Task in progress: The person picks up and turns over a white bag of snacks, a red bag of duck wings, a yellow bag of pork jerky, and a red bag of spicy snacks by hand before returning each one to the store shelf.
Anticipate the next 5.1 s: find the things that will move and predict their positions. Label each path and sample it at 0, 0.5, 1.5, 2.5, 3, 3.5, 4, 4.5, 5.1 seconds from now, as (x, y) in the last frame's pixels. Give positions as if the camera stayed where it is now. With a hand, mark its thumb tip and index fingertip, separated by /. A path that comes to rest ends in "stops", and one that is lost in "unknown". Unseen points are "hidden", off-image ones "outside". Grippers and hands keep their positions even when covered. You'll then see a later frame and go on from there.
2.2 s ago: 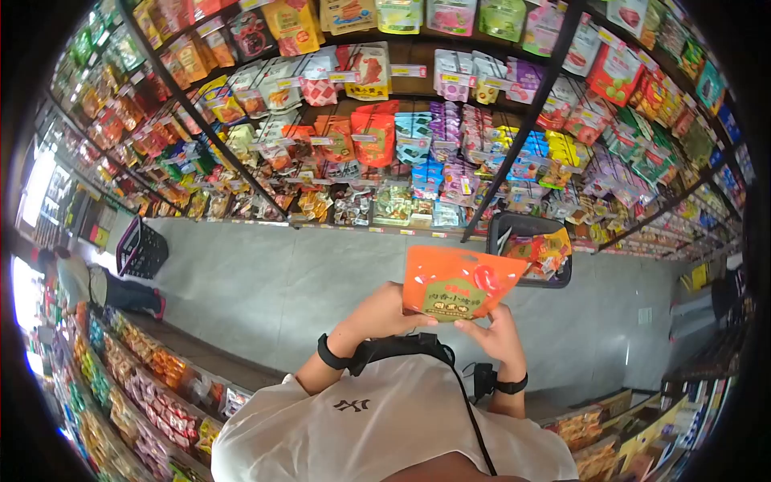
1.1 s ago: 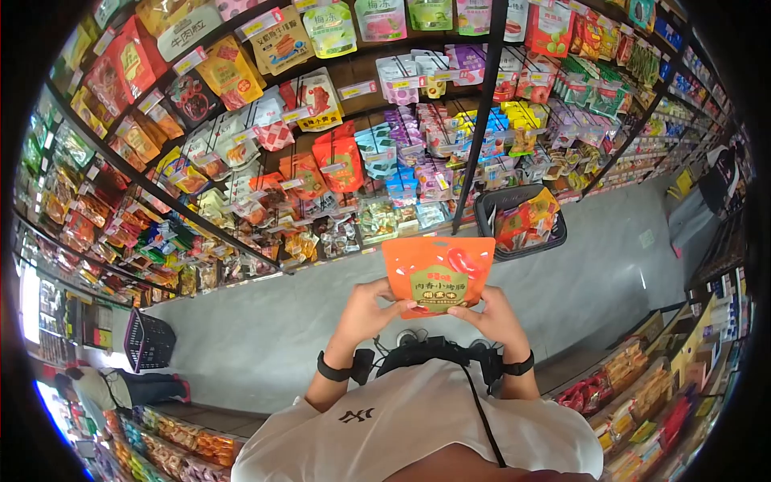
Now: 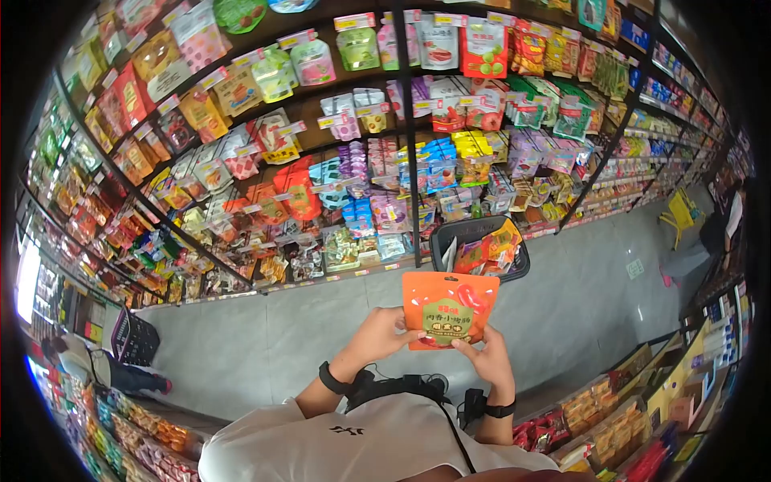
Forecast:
orange sausage snack bag: (448, 311) (313, 317) (281, 314) (353, 322) (276, 325) (274, 334) (349, 315) (446, 309) (351, 289)
left hand: (421, 335)/(418, 323) (300, 345)/(298, 332) (275, 351)/(267, 339) (344, 357)/(330, 345) (274, 360)/(260, 342) (271, 364)/(259, 342) (339, 347)/(327, 324) (427, 338)/(418, 314) (334, 318)/(328, 300)
right hand: (453, 343)/(461, 324) (332, 348)/(339, 329) (304, 343)/(306, 332) (370, 348)/(373, 333) (299, 349)/(302, 337) (295, 356)/(301, 342) (367, 341)/(370, 325) (456, 341)/(458, 328) (369, 315)/(371, 310)

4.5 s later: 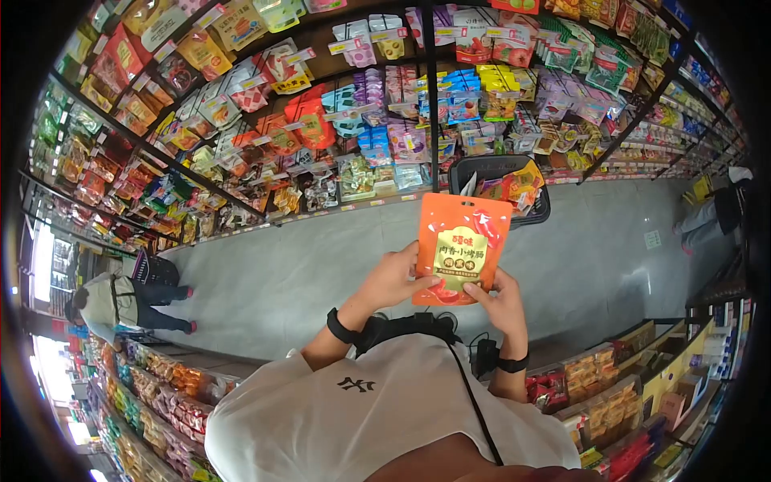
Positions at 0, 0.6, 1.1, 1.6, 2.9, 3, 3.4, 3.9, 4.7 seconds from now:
orange sausage snack bag: (460, 249) (304, 220) (198, 212) (243, 153) (252, 146) (252, 145) (258, 145) (258, 140) (263, 128)
left hand: (438, 280)/(430, 252) (340, 254)/(334, 233) (241, 244)/(238, 236) (264, 175)/(268, 174) (265, 171)/(263, 173) (264, 170)/(262, 172) (267, 162)/(266, 167) (267, 163)/(268, 166) (290, 175)/(296, 178)
right hand: (469, 287)/(472, 272) (377, 251)/(380, 245) (261, 230)/(269, 224) (281, 170)/(285, 172) (286, 165)/(292, 168) (287, 165)/(292, 169) (296, 164)/(299, 168) (291, 151)/(293, 156) (355, 182)/(359, 185)

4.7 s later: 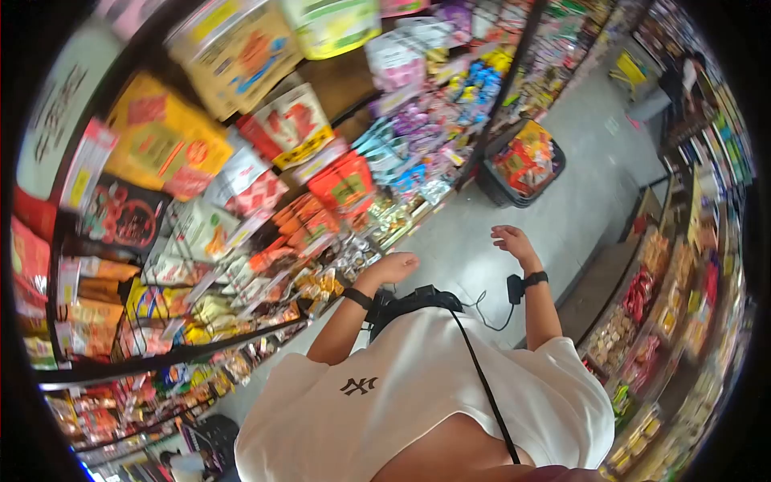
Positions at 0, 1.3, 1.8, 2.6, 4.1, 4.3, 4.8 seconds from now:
yellow pork jerky bag: (532, 146) (532, 146) (532, 146) (532, 146) (605, 177) (623, 187) (614, 191)
left hand: (417, 266)/(416, 265) (640, 197)/(637, 199) (645, 151)/(640, 151) (602, 124)/(597, 126) (655, 164)/(653, 168) (670, 192)/(669, 186) (681, 207)/(673, 206)
right hand: (496, 231)/(490, 230) (653, 244)/(647, 243) (662, 176)/(656, 177) (562, 124)/(560, 127) (662, 152)/(662, 157) (686, 171)/(688, 177) (675, 187)/(670, 189)

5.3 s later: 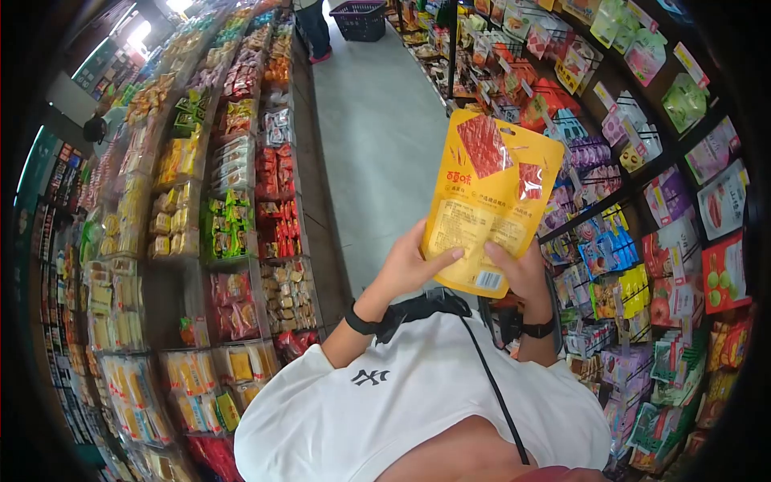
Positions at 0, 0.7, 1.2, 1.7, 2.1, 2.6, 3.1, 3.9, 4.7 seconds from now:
yellow pork jerky bag: (490, 202) (453, 115) (406, 88) (390, 71) (397, 57) (421, 65) (415, 53) (429, 79) (440, 193)
left hand: (461, 251)/(451, 220) (415, 135)/(403, 104) (356, 98)/(349, 73) (354, 60)/(351, 50) (366, 19)/(377, 29) (403, 15)/(421, 23) (384, 11)/(390, 13) (382, 35)/(403, 22) (382, 113)/(413, 108)
right hand: (490, 243)/(488, 228) (438, 122)/(437, 130) (377, 85)/(380, 96) (376, 61)/(378, 68) (395, 42)/(393, 53) (404, 37)/(403, 52) (372, 23)/(379, 25) (377, 39)/(388, 43) (372, 129)/(380, 134)

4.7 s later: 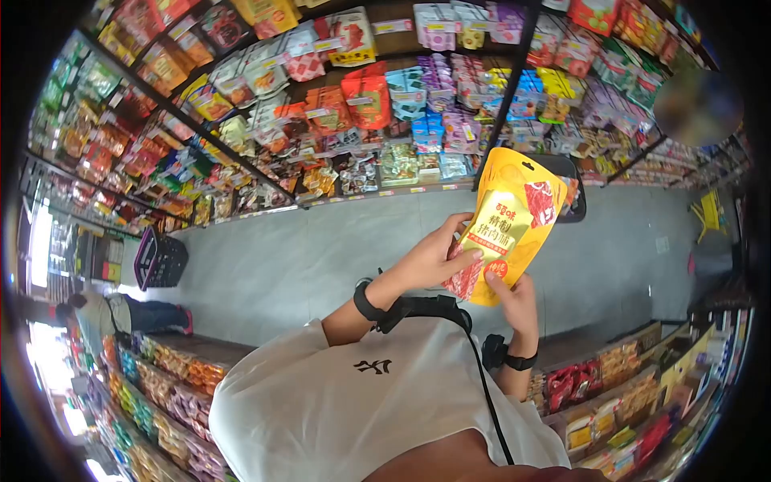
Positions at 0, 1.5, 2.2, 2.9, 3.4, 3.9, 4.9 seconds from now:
yellow pork jerky bag: (506, 227) (180, 235) (135, 256) (139, 259) (162, 242) (252, 216) (567, 191)
left hand: (479, 255)/(474, 216) (186, 262)/(178, 260) (139, 276)/(136, 276) (137, 283)/(135, 278) (160, 266)/(158, 260) (232, 241)/(229, 231) (527, 190)/(529, 179)
right hand: (490, 273)/(485, 267) (195, 236)/(203, 234) (144, 255)/(149, 254) (147, 275)/(153, 272) (166, 268)/(174, 261) (249, 257)/(263, 250) (547, 227)/(549, 228)

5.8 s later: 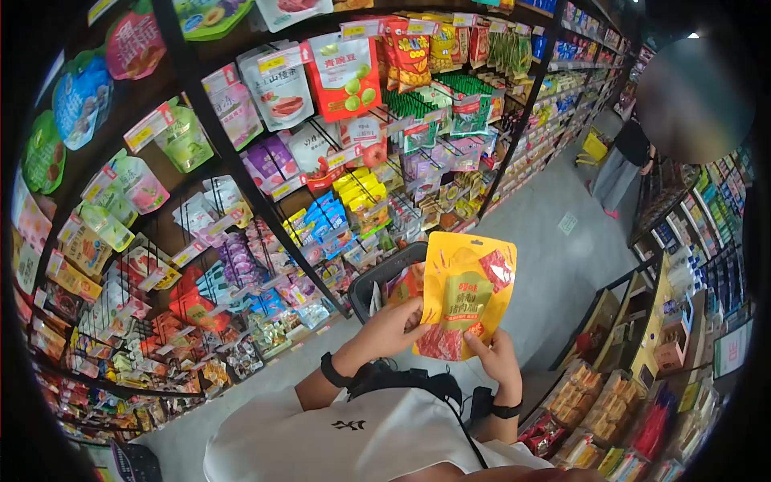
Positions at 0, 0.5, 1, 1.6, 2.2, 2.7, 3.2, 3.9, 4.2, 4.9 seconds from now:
yellow pork jerky bag: (465, 296) (498, 262) (484, 311) (481, 369) (570, 283) (557, 289) (489, 372) (380, 432) (336, 406) (261, 374)
left hand: (431, 327)/(425, 316) (489, 297)/(484, 284) (483, 348)/(470, 337) (491, 405)/(475, 398) (581, 321)/(563, 310) (570, 326)/(551, 317) (505, 410)/(484, 407) (410, 463)/(387, 459) (368, 441)/(345, 438) (286, 417)/(271, 410)
right hand: (467, 337)/(468, 331) (517, 289)/(515, 286) (509, 334)/(502, 325) (511, 385)/(504, 376) (580, 308)/(575, 303) (574, 309)/(569, 304) (519, 381)/(512, 373) (425, 435)/(418, 424) (381, 414)/(376, 403) (301, 391)/(301, 378)

